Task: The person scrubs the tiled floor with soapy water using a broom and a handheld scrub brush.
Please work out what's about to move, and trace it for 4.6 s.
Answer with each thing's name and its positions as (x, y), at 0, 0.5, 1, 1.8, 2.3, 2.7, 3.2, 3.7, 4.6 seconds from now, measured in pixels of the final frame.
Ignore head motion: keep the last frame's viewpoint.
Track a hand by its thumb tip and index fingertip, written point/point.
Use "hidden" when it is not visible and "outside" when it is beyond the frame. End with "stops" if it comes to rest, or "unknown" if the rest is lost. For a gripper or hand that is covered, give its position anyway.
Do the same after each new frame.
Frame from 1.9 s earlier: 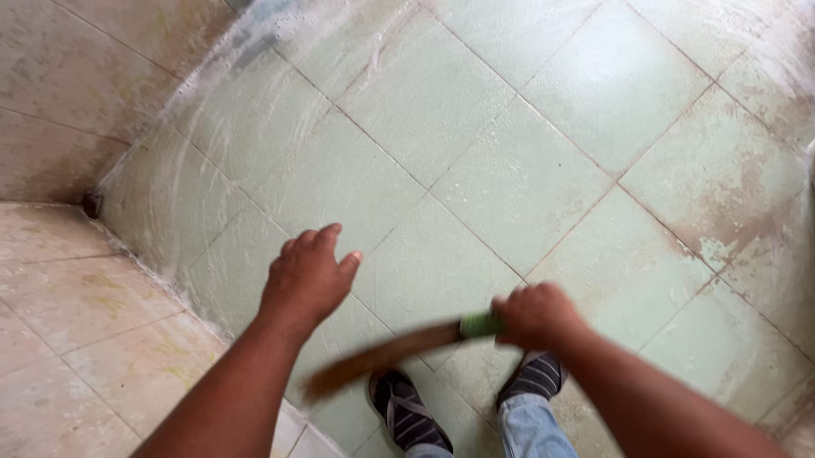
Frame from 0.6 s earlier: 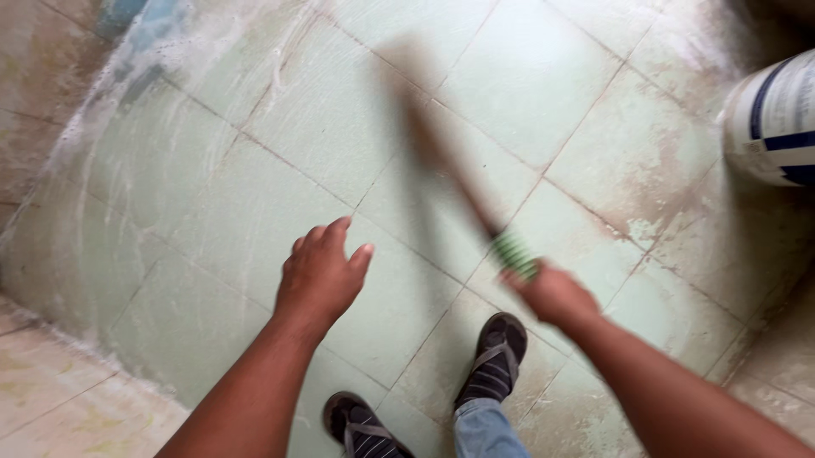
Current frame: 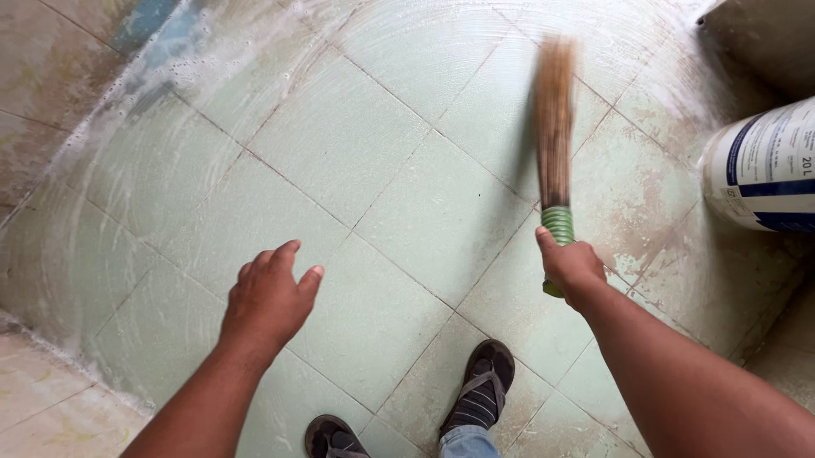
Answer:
stick broom with green handle: (554, 165) (372, 241) (520, 105) (532, 112) (331, 218) (606, 236) (610, 239) (416, 316) (353, 410)
left hand: (316, 272)/(288, 246) (330, 250)/(304, 219) (344, 227)/(318, 199) (300, 229)/(279, 206) (336, 255)/(316, 229) (398, 273)/(378, 246) (443, 289)/(416, 257) (349, 375)/(320, 342) outside
right hand: (530, 235)/(550, 269) (442, 281)/(471, 267) (505, 184)/(530, 176) (498, 176)/(524, 193) (427, 299)/(439, 263) (567, 299)/(591, 319) (600, 315)/(628, 331) (505, 384)/(525, 352) outside

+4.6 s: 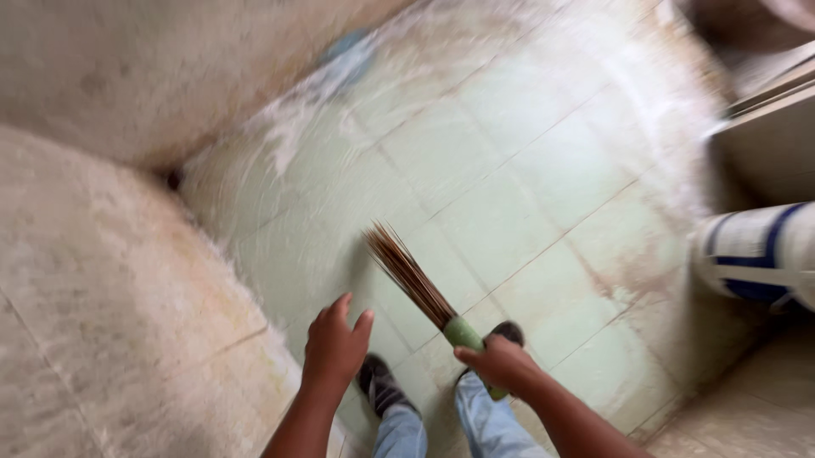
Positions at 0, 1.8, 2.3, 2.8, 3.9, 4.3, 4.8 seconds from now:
stick broom with green handle: (430, 303) hidden hidden (371, 236) (468, 197) (739, 214) outside
left hand: (369, 317)/(346, 299) (363, 259)/(342, 241) unknown

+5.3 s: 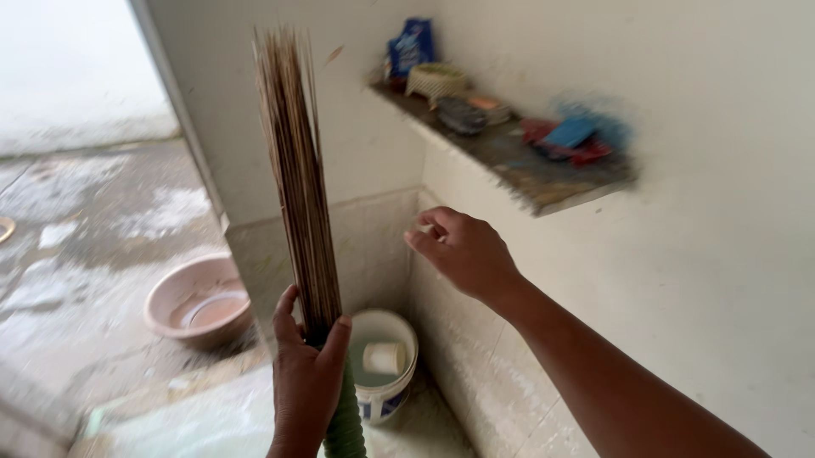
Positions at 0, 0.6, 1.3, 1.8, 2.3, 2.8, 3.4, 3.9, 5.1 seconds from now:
stick broom with green handle: (313, 261) (380, 151) (384, 121) (354, 119) (348, 127) (345, 146) (181, 323) outside outside
dark oval scrub brush: (461, 114) (461, 114) (461, 114) (461, 114) (461, 114) (470, 98) (297, 297) outside outside
left hand: (346, 317)/(289, 289) (408, 192)/(351, 165) (409, 167)/(361, 136) (376, 163)/(330, 133) (365, 163)/(318, 130) (364, 184)/(317, 152) (223, 378)/(157, 350) outside outside
right hand: (411, 238)/(425, 225) (456, 157)/(479, 111) (475, 151)/(502, 124) (456, 138)/(484, 110) (455, 134)/(475, 106) (466, 124)/(491, 108) (309, 295)/(335, 293) outside (193, 440)/outside

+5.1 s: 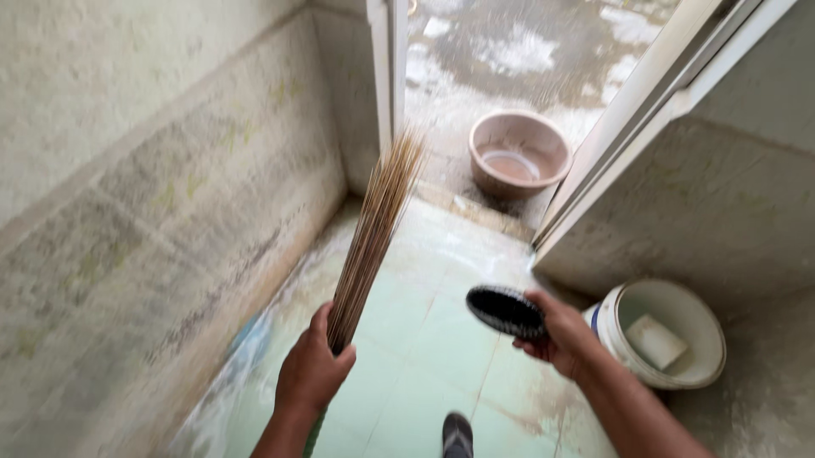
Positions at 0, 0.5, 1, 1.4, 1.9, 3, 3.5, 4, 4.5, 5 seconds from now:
stick broom with green handle: (352, 299) (359, 279) (351, 289) (354, 306) (346, 241) (380, 260) (380, 260) (380, 260) (382, 263) (375, 251)
dark oval scrub brush: (507, 312) (487, 276) (471, 297) (458, 304) (424, 292) (434, 308) (457, 352) (449, 351) (442, 323) (428, 313)
left hand: (353, 345)/(324, 300) (361, 322)/(336, 280) (350, 328)/(326, 290) (350, 337)/(329, 307) (357, 283)/(338, 272) (341, 290)/(320, 278) (357, 331)/(342, 319) (373, 323)/(367, 306) (364, 279)/(376, 265) (351, 243)/(358, 235)
right hand: (531, 290)/(517, 305) (495, 270)/(501, 287) (476, 289)/(482, 302) (464, 296)/(468, 309) (433, 283)/(435, 295) (443, 298)/(448, 308) (438, 336)/(455, 332) (436, 356)/(450, 341) (423, 324)/(429, 312) (431, 312)/(431, 305)

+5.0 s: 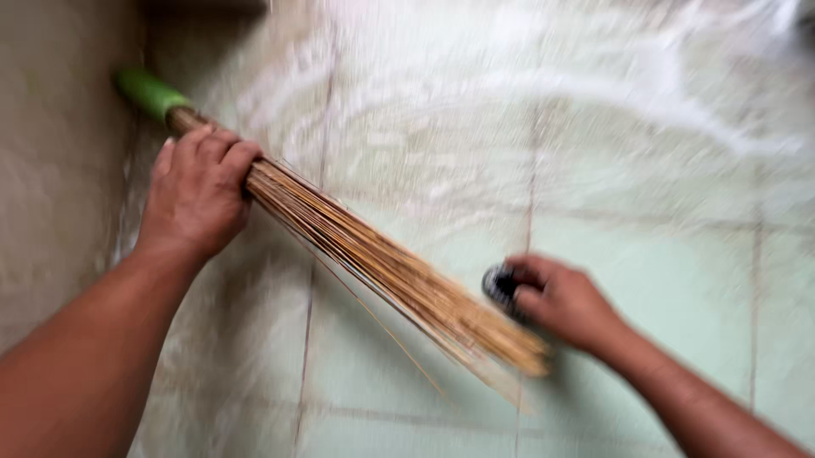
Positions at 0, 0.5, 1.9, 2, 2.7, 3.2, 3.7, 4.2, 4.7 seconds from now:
stick broom with green handle: (299, 206) outside (173, 106) stops
dark oval scrub brush: (508, 290) (495, 291) (460, 253) (462, 262) (458, 277) (495, 312) (481, 278) (470, 230) (452, 241)
left hand: (247, 179)/(254, 148) outside (295, 210)/(206, 204) (328, 246)/(253, 223) (374, 284)/(348, 188) (379, 296)/(351, 198) (391, 291)/(361, 195) (390, 286)/(361, 187) (387, 275)/(368, 173)
right hand: (517, 290)/(508, 261) (488, 292)/(477, 260) (462, 239)/(476, 193) (470, 291)/(474, 228) (478, 305)/(480, 257) (485, 349)/(501, 302) (484, 305)/(515, 252) (507, 256)/(510, 224) (485, 254)/(481, 217)

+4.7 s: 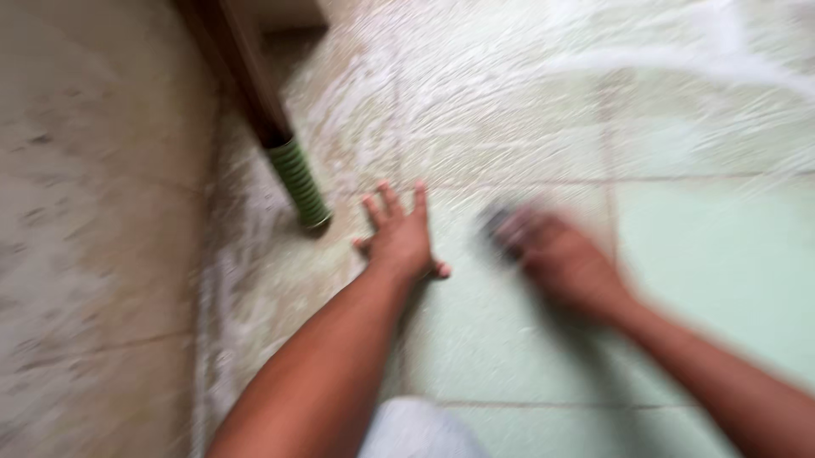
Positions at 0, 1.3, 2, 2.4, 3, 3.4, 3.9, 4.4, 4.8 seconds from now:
dark oval scrub brush: (513, 233) (753, 28) (525, 248) (526, 299) (676, 207) (568, 257) (591, 212) (593, 181) (758, 134)
left hand: (454, 274)/(423, 178) (453, 279)/(431, 182) (463, 278)/(443, 179) (466, 273)/(444, 174) (465, 269)/(444, 172) (467, 262)/(448, 165) (490, 250)/(495, 150) stops
right hand: (548, 241)/(538, 206) (737, 51)/(769, 9) (567, 265)/(542, 227) (568, 309)/(538, 272) (654, 234)/(675, 194) (578, 292)/(574, 247) (599, 248)/(598, 204) (594, 223)/(600, 179) (725, 164)/(758, 132)

